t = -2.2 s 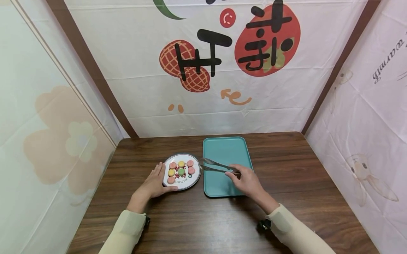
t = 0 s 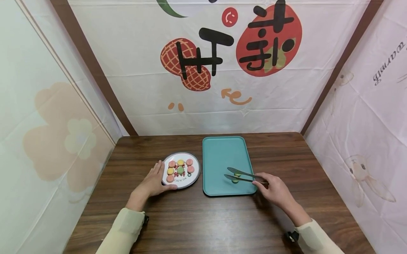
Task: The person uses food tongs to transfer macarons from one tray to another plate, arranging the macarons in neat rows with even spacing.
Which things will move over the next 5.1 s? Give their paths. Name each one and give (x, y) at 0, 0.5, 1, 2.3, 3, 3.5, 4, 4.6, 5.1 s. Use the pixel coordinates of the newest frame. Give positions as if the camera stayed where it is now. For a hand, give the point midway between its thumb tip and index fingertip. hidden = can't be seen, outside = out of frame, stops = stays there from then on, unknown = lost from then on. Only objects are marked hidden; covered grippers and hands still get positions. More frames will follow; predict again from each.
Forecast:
metal food tongs: (245, 177) (249, 180) (250, 180) (249, 179) (242, 178) (237, 176) (233, 174) (226, 173) (221, 172)
green macaron: (235, 180) (235, 180) (235, 180) (233, 178) (228, 176) (223, 174) (218, 172) (212, 171) (207, 170)
right hand: (245, 180) (248, 183) (249, 183) (248, 182) (242, 180) (237, 178) (233, 177) (227, 175) (222, 175)

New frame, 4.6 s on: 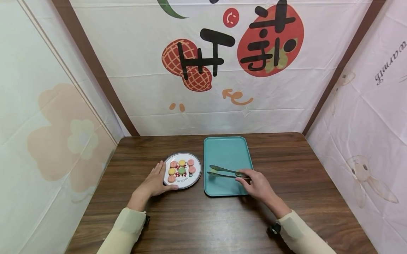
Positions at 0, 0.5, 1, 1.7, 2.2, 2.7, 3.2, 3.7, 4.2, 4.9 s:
metal food tongs: (228, 173) (223, 172) (219, 172) (211, 174) (204, 175) (200, 176) (198, 177) stops
green macaron: (213, 171) (208, 170) (203, 171) (196, 173) (190, 175) (185, 177) (183, 178) stops
right hand: (228, 176) (223, 175) (218, 175) (210, 175) (204, 177) (199, 177) (196, 179) stops

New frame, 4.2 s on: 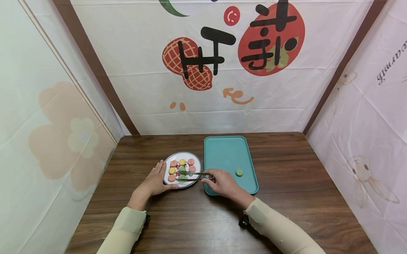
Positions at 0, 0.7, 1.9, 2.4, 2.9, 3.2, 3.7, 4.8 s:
metal food tongs: (195, 176) (195, 177) (206, 173) (213, 172) (219, 170) (223, 170) (228, 170) (244, 170)
right hand: (194, 177) (194, 177) (205, 174) (212, 174) (218, 173) (221, 173) (226, 173) (243, 174)

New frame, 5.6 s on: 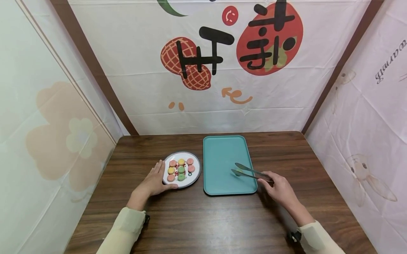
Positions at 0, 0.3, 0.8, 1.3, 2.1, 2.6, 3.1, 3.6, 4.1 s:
metal food tongs: (252, 174) (252, 174) (253, 175) (253, 175) (248, 175) (242, 174) (235, 173) (228, 172) (222, 172)
green macaron: (238, 172) (238, 172) (238, 171) (238, 171) (232, 171) (226, 170) (220, 169) (212, 169) (206, 170)
right hand: (251, 177) (252, 178) (252, 178) (252, 178) (246, 177) (241, 177) (235, 176) (227, 174) (220, 174)

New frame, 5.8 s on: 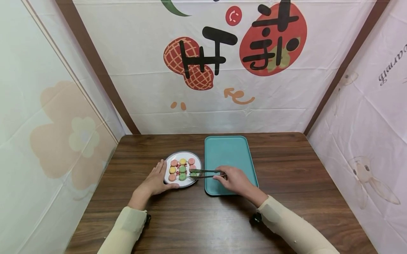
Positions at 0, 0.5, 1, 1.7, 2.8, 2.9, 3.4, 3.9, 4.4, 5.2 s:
metal food tongs: (207, 174) (207, 173) (206, 174) (206, 174) (206, 174) (206, 174) (209, 172) (216, 171) (225, 167) (242, 160)
right hand: (206, 174) (205, 174) (204, 174) (205, 174) (205, 174) (205, 174) (208, 173) (215, 172) (224, 169) (240, 164)

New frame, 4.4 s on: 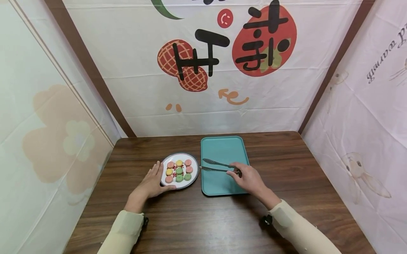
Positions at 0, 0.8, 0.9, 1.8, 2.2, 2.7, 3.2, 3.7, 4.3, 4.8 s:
metal food tongs: (221, 167) (237, 160) (239, 160) (251, 158) (256, 158) (261, 157) (265, 157) (266, 159) (266, 161) (264, 162)
right hand: (219, 169) (235, 164) (237, 163) (249, 162) (254, 161) (259, 161) (263, 161) (264, 162) (264, 166) (263, 171)

